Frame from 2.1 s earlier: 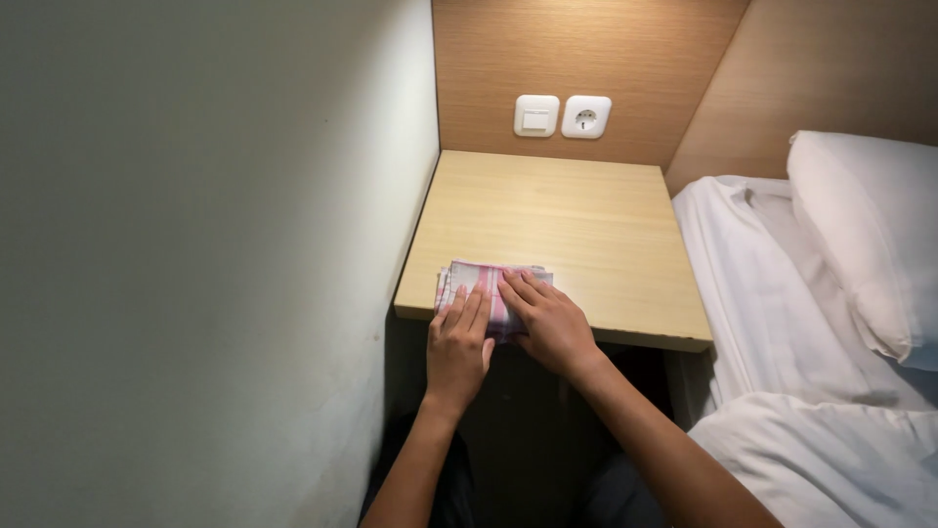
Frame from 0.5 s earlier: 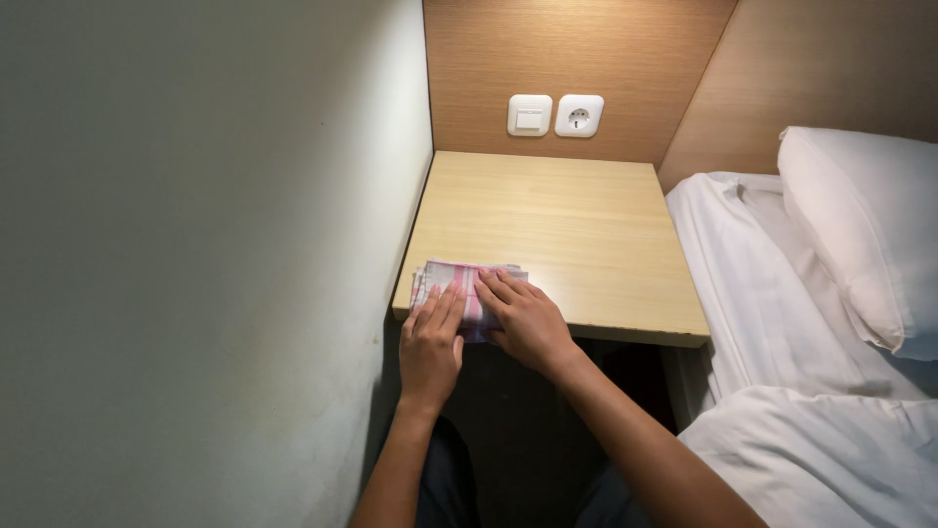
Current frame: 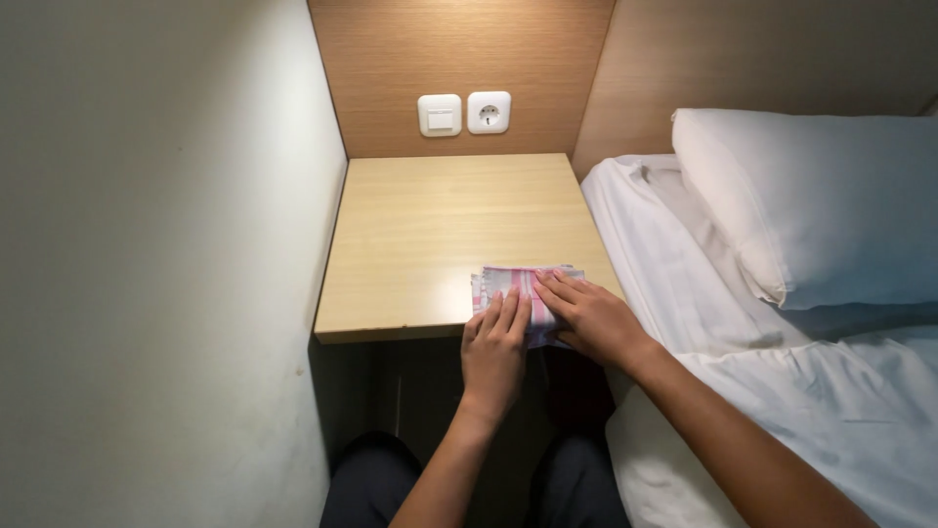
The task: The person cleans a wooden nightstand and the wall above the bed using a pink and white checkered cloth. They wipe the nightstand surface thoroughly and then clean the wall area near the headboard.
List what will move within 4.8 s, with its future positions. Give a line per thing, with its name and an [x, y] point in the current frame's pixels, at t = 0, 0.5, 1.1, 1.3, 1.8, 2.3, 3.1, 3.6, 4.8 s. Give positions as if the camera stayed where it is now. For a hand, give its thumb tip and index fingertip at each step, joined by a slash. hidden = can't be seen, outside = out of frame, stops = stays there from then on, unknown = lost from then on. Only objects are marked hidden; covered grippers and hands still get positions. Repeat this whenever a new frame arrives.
pink and white checkered cloth: [529, 304] [579, 302] [556, 280] [554, 272] [554, 258] [552, 258] [554, 260] [551, 255] [540, 186]
left hand: [518, 327]/[524, 296] [570, 330]/[574, 292] [560, 278]/[547, 245] [556, 267]/[544, 236] [556, 257]/[544, 230] [557, 257]/[545, 230] [558, 260]/[546, 233] [555, 254]/[543, 227] [544, 186]/[530, 165]
right hand: [557, 338]/[536, 283] [608, 338]/[580, 277] [568, 279]/[563, 248] [566, 270]/[564, 238] [564, 257]/[562, 228] [565, 256]/[562, 229] [569, 262]/[563, 233] [564, 253]/[560, 226] [551, 186]/[544, 163]

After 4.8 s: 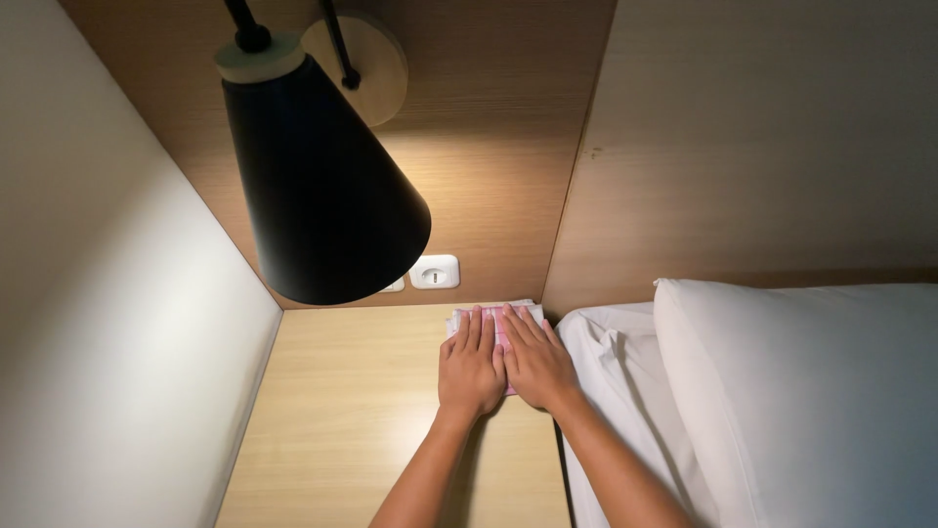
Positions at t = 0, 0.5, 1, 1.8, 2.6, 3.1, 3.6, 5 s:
pink and white checkered cloth: [497, 345] [496, 342] [501, 340] [498, 341] [512, 393] [448, 441] [338, 435] [473, 403]
left hand: [500, 346]/[487, 316] [500, 345]/[487, 314] [501, 344]/[490, 312] [501, 345]/[489, 312] [517, 391]/[505, 354] [448, 446]/[437, 405] [340, 440]/[331, 400] [473, 408]/[464, 369]
right hand: [509, 347]/[504, 313] [508, 346]/[505, 311] [513, 347]/[508, 311] [512, 346]/[508, 313] [522, 404]/[521, 364] [455, 452]/[456, 405] [345, 449]/[348, 404] [482, 412]/[483, 370]

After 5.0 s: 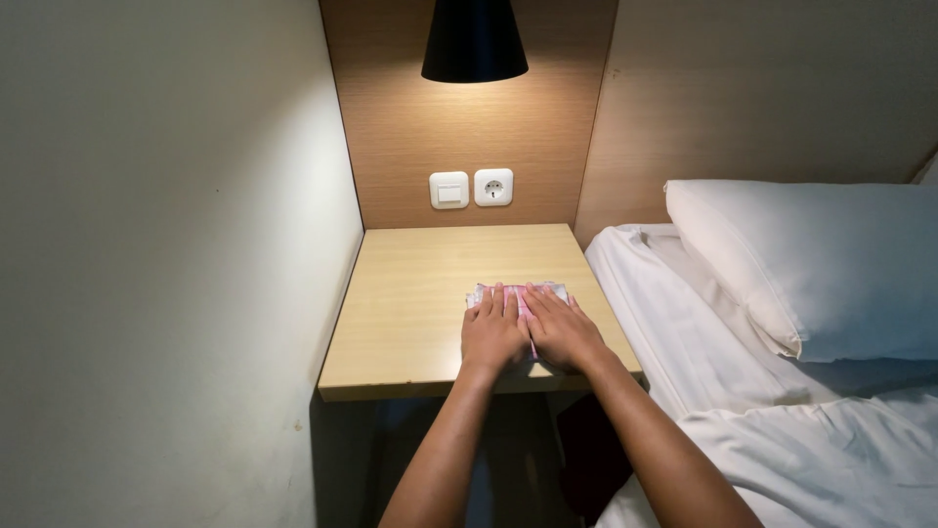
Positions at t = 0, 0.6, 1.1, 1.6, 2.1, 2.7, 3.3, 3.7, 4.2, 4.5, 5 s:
pink and white checkered cloth: [520, 317] [542, 338] [550, 318] [548, 319] [447, 356] [348, 370] [382, 314] [392, 286] [425, 279] [471, 293] [487, 339]
left hand: [522, 317]/[510, 290] [544, 337]/[531, 307] [553, 317]/[540, 291] [550, 318]/[539, 292] [447, 357]/[436, 329] [343, 368]/[332, 342] [376, 310]/[372, 289] [387, 281]/[382, 263] [421, 272]/[416, 256] [468, 286]/[460, 266] [486, 337]/[475, 308]
right hand: [530, 318]/[527, 290] [553, 338]/[549, 308] [559, 318]/[557, 290] [558, 319]/[557, 292] [460, 356]/[456, 323] [360, 367]/[358, 336] [387, 312]/[387, 288] [397, 282]/[397, 263] [432, 275]/[432, 256] [479, 291]/[477, 269] [497, 340]/[496, 311]

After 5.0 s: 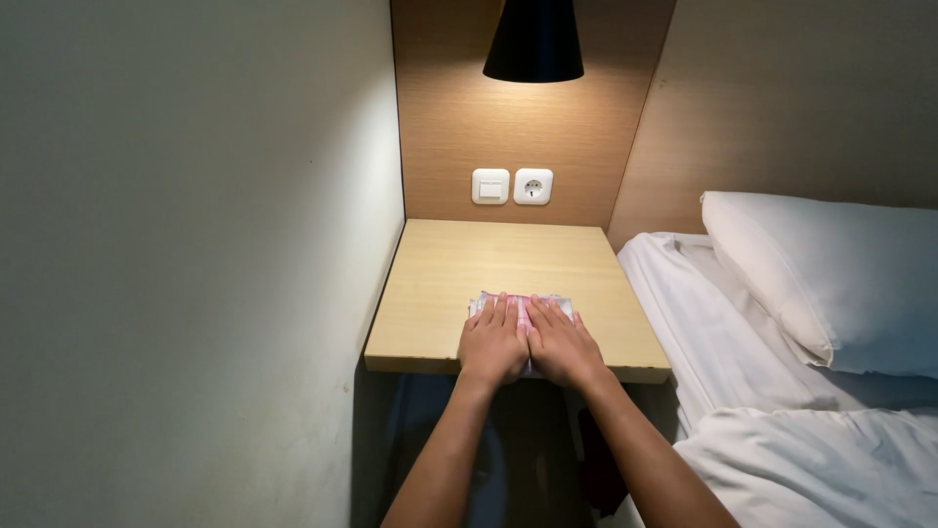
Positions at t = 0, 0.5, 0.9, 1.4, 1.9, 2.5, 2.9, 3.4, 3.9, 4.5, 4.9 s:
pink and white checkered cloth: [522, 329] [519, 319] [521, 294] [535, 306] [576, 337] [592, 302] [591, 290] [609, 326] [606, 352] [496, 357] [400, 366]
left hand: [522, 326]/[511, 298] [521, 313]/[510, 288] [521, 287]/[512, 267] [535, 301]/[525, 278] [580, 335]/[566, 305] [595, 298]/[582, 273] [592, 285]/[580, 263] [611, 321]/[596, 292] [609, 348]/[595, 319] [494, 356]/[483, 335] [391, 363]/[387, 342]
right hand: [532, 330]/[531, 302] [528, 319]/[530, 293] [527, 292]/[528, 270] [541, 303]/[542, 280] [586, 336]/[586, 309] [600, 297]/[600, 275] [600, 284]/[600, 263] [617, 322]/[619, 297] [620, 349]/[618, 322] [506, 357]/[508, 335] [404, 368]/[414, 343]

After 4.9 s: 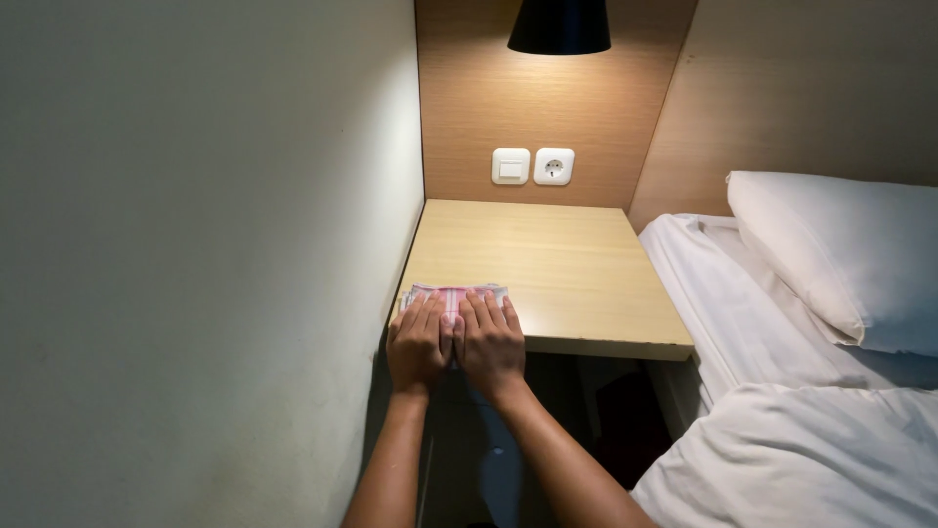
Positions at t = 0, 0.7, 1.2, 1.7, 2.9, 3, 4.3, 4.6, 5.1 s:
pink and white checkered cloth: [453, 320] [529, 325] [615, 325] [621, 296] [597, 239] [598, 244] [553, 286] [545, 264] [540, 246]
left hand: [446, 317]/[440, 299] [530, 327]/[516, 307] [618, 321]/[599, 298] [624, 287]/[610, 265] [600, 233]/[584, 218] [599, 239]/[584, 225] [553, 281]/[540, 259] [546, 257]/[534, 239] [540, 238]/[529, 222]
right hand: [458, 320]/[466, 299] [541, 331]/[541, 307] [629, 322]/[626, 304] [634, 290]/[637, 273] [605, 233]/[607, 220] [606, 238]/[607, 225] [560, 281]/[564, 262] [551, 258]/[555, 243] [545, 238]/[549, 225]

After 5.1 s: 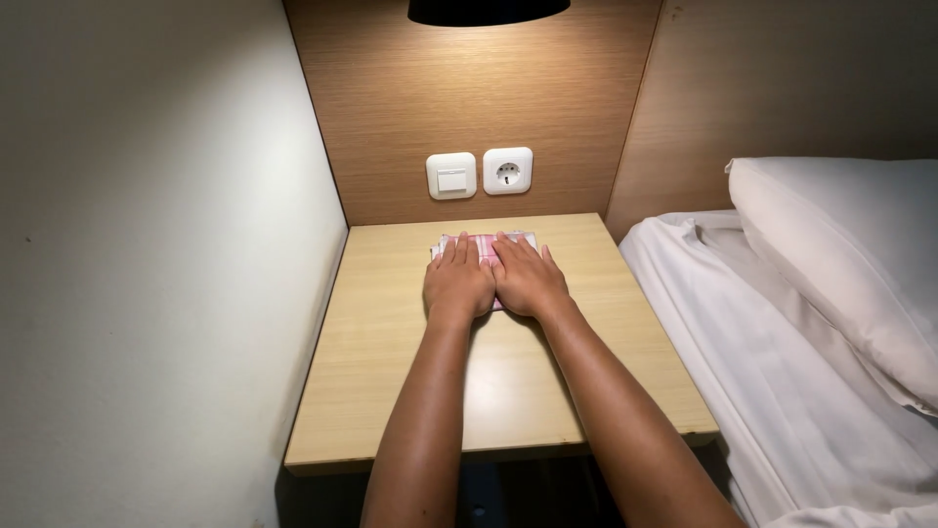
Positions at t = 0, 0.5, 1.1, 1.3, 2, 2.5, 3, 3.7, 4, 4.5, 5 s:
pink and white checkered cloth: [487, 268] [478, 300] [439, 370] [411, 379] [386, 313] [398, 274] [401, 268] [443, 328] [467, 356] [476, 349] [476, 307]
left hand: [485, 260]/[470, 236] [477, 291]/[463, 264] [438, 366]/[420, 329] [408, 372]/[392, 335] [376, 303]/[366, 279] [388, 264]/[381, 243] [394, 259]/[386, 240] [440, 319]/[424, 291] [465, 349]/[448, 315] [477, 342]/[456, 308] [473, 298]/[456, 271]
right hand: [492, 261]/[497, 238] [486, 293]/[491, 267] [448, 372]/[453, 332] [416, 381]/[425, 340] [387, 309]/[398, 279] [401, 267]/[408, 244] [406, 262]/[412, 240] [450, 324]/[456, 293] [475, 353]/[481, 318] [484, 345]/[488, 312] [483, 299]/[487, 272]

